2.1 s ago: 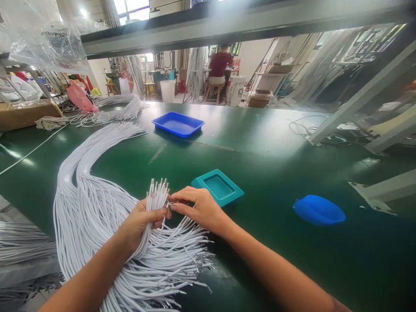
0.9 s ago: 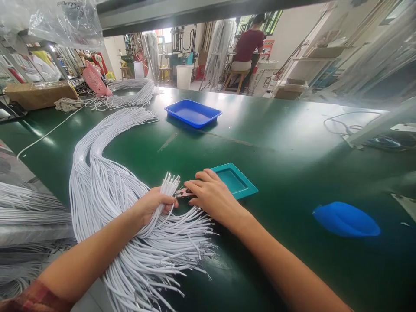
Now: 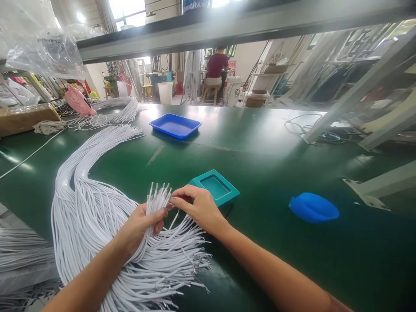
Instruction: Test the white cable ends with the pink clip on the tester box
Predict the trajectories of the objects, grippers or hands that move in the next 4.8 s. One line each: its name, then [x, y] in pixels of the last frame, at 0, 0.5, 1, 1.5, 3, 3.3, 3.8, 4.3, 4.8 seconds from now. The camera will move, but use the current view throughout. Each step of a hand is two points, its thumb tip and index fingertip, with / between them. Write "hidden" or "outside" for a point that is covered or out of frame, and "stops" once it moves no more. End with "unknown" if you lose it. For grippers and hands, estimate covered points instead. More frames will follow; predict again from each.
right hand: [174, 199]/[172, 201] [170, 203]/[170, 206] [168, 212]/[166, 195] [164, 207]/[167, 206] [177, 206]/[177, 206] [178, 203]/[182, 208] [189, 187]/[187, 173] [186, 188]/[182, 185] [173, 203]/[175, 208]

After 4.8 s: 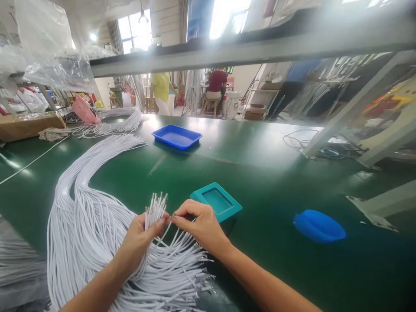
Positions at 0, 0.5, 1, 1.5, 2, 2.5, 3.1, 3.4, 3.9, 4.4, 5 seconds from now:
left hand: [165, 218]/[168, 218] [169, 227]/[168, 225] [167, 227]/[168, 232] [166, 223]/[167, 224] [168, 223]/[168, 223] [169, 224]/[168, 214] [172, 227]/[170, 224] [171, 227]/[168, 223] [166, 224]/[166, 217] [165, 221]/[167, 222] [169, 228]/[167, 222]
right hand: [175, 215]/[177, 222] [171, 217]/[171, 220] [170, 227]/[169, 224] [170, 214]/[169, 220] [173, 216]/[171, 221] [182, 217]/[183, 220] [180, 215]/[183, 220] [190, 200]/[187, 185] [190, 198]/[184, 191] [173, 215]/[173, 219] [171, 216]/[172, 219]

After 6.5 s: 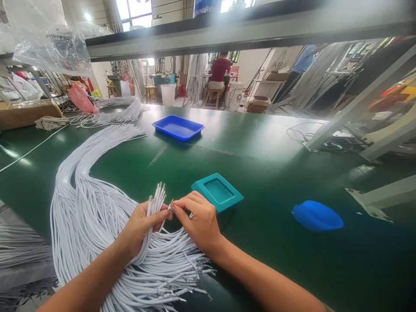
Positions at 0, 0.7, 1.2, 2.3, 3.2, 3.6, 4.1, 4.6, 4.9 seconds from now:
right hand: [176, 205]/[173, 213] [189, 204]/[183, 204] [186, 205]/[187, 209] [193, 188]/[188, 185] [175, 206]/[174, 209] [174, 205]/[174, 207] [174, 217]/[172, 193] [171, 208]/[173, 208] [172, 205]/[169, 209]

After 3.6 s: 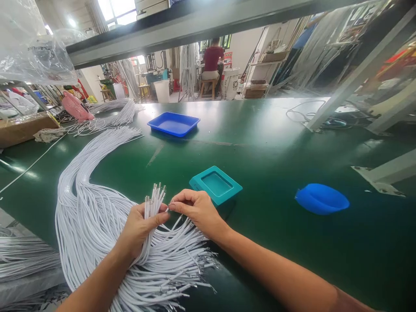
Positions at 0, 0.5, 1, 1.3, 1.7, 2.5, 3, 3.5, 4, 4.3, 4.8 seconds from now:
teal tester box: [216, 185] [216, 185] [216, 185] [216, 185] [216, 185] [216, 185] [216, 185] [216, 185] [205, 197] [216, 196] [221, 188]
right hand: [170, 205]/[171, 206] [170, 217]/[167, 192] [166, 208]/[168, 208] [167, 204]/[165, 209] [176, 206]/[174, 201] [183, 202]/[185, 207] [189, 187]/[188, 173] [189, 184]/[184, 178] [194, 187]/[185, 179] [196, 185]/[190, 182] [205, 206]/[203, 210]

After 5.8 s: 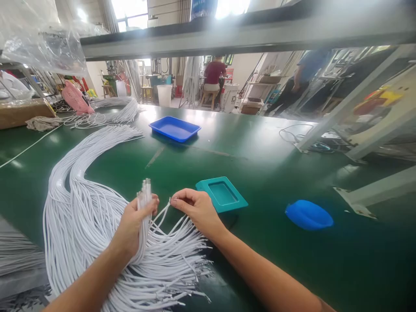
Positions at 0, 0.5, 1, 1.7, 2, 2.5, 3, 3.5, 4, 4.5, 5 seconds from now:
bunch of white cables: [144, 206] [153, 210] [150, 208] [150, 213] [152, 211] [158, 209] [159, 211] [159, 210] [155, 211] stops
left hand: [157, 201]/[158, 198] [168, 210]/[166, 209] [168, 208]/[166, 216] [166, 211]/[166, 213] [166, 207]/[166, 211] [172, 208]/[171, 198] [175, 210]/[172, 208] [174, 212]/[171, 209] [170, 209]/[172, 208] [169, 211]/[165, 213] [169, 216]/[168, 215]
right hand: [171, 200]/[172, 202] [171, 205]/[171, 206] [170, 215]/[167, 198] [167, 204]/[163, 206] [171, 202]/[168, 207] [191, 200]/[183, 199] [185, 200]/[186, 208] [192, 189]/[191, 174] [191, 189]/[186, 186] [173, 208]/[173, 211] [173, 208]/[171, 209]

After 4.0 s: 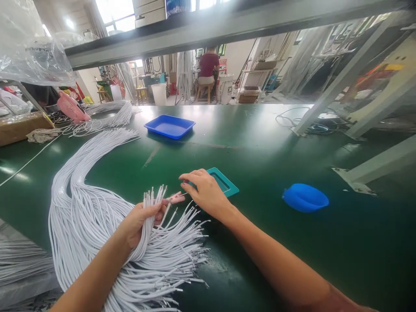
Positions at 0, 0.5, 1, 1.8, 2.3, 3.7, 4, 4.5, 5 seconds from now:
left hand: [164, 205]/[167, 204] [163, 207]/[160, 210] [162, 212]/[163, 211] [162, 211]/[162, 211] [164, 208]/[164, 212] [170, 209]/[169, 207] [168, 208]/[167, 205] [166, 205]/[170, 210] [167, 209]/[166, 205]
right hand: [184, 184]/[179, 182] [167, 204]/[167, 206] [165, 204]/[164, 205] [163, 203]/[163, 205] [167, 205]/[166, 213] [183, 189]/[182, 178] [187, 184]/[187, 173] [172, 197]/[172, 198] [167, 200]/[170, 203]

